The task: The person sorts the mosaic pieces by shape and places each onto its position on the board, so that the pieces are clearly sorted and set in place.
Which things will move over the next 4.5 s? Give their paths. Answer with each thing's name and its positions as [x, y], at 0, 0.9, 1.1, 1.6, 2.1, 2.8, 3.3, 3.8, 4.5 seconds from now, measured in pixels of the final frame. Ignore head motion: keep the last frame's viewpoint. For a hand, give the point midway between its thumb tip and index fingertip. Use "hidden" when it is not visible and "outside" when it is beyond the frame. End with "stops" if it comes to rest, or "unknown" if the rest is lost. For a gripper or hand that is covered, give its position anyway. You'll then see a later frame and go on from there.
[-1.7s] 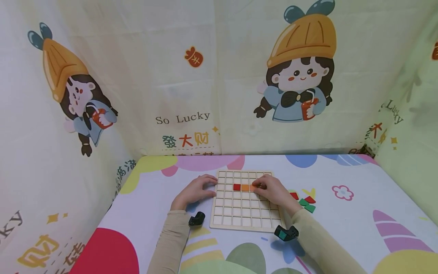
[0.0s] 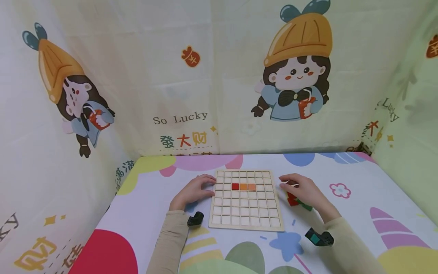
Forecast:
red square tile: [291, 195] [291, 195] [291, 195] [291, 195] [291, 194] [292, 192] [292, 191] [292, 189] [288, 186]
right hand: [281, 184] [295, 189] [295, 190] [295, 193] [293, 195] [294, 194] [293, 194] [293, 193] [289, 189]

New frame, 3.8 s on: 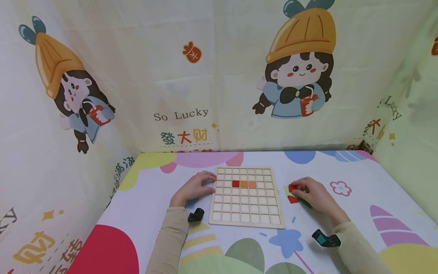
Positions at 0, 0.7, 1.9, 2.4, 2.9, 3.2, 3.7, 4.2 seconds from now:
red square tile: [292, 187] [289, 183] [276, 183] [271, 182] [269, 181] [268, 181] [264, 183] [261, 184]
right hand: [293, 191] [290, 186] [277, 185] [272, 183] [269, 183] [267, 182] [264, 185] [262, 185]

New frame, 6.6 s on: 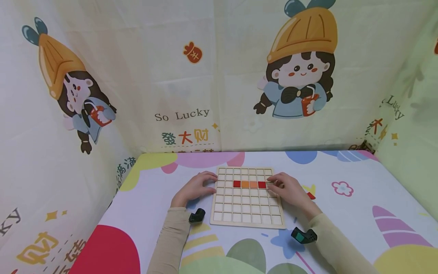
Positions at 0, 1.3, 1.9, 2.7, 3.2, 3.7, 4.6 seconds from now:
green quarter-circle tile: hidden [309, 204] [309, 204] [309, 205] [309, 211] [306, 209] [295, 197]
right hand: [268, 185] [310, 202] [314, 208] [311, 209] [308, 214] [308, 213] [298, 201]

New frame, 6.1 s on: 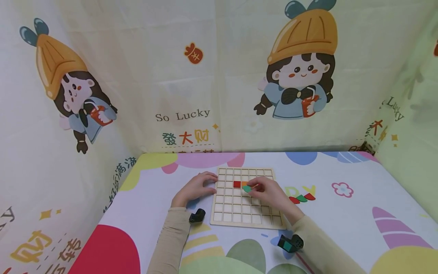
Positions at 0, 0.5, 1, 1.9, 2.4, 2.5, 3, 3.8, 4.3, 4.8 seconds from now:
green quarter-circle tile: [246, 189] [241, 189] [238, 191] stops
right hand: [248, 191] [242, 192] [238, 194] [237, 194] [237, 194] [237, 193] [238, 194] [238, 194] [242, 191] [271, 194]

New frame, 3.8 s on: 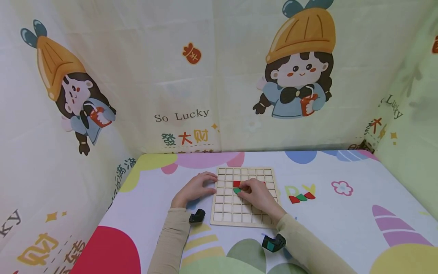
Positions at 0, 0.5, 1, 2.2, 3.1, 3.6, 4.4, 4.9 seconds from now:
right hand: [238, 194] [242, 191] [271, 194] [310, 198] [304, 201] stops

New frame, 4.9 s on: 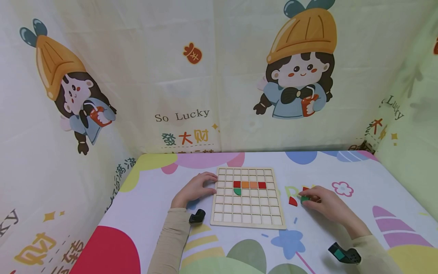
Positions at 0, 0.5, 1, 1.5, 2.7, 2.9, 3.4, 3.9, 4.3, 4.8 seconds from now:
green quarter-circle tile: [305, 199] [302, 199] [300, 199] [300, 196] [285, 185] [281, 184] [270, 182] [261, 180] [258, 181] [255, 184]
right hand: [303, 202] [304, 203] [302, 202] [302, 199] [287, 188] [283, 186] [271, 184] [262, 182] [259, 183] [256, 186]

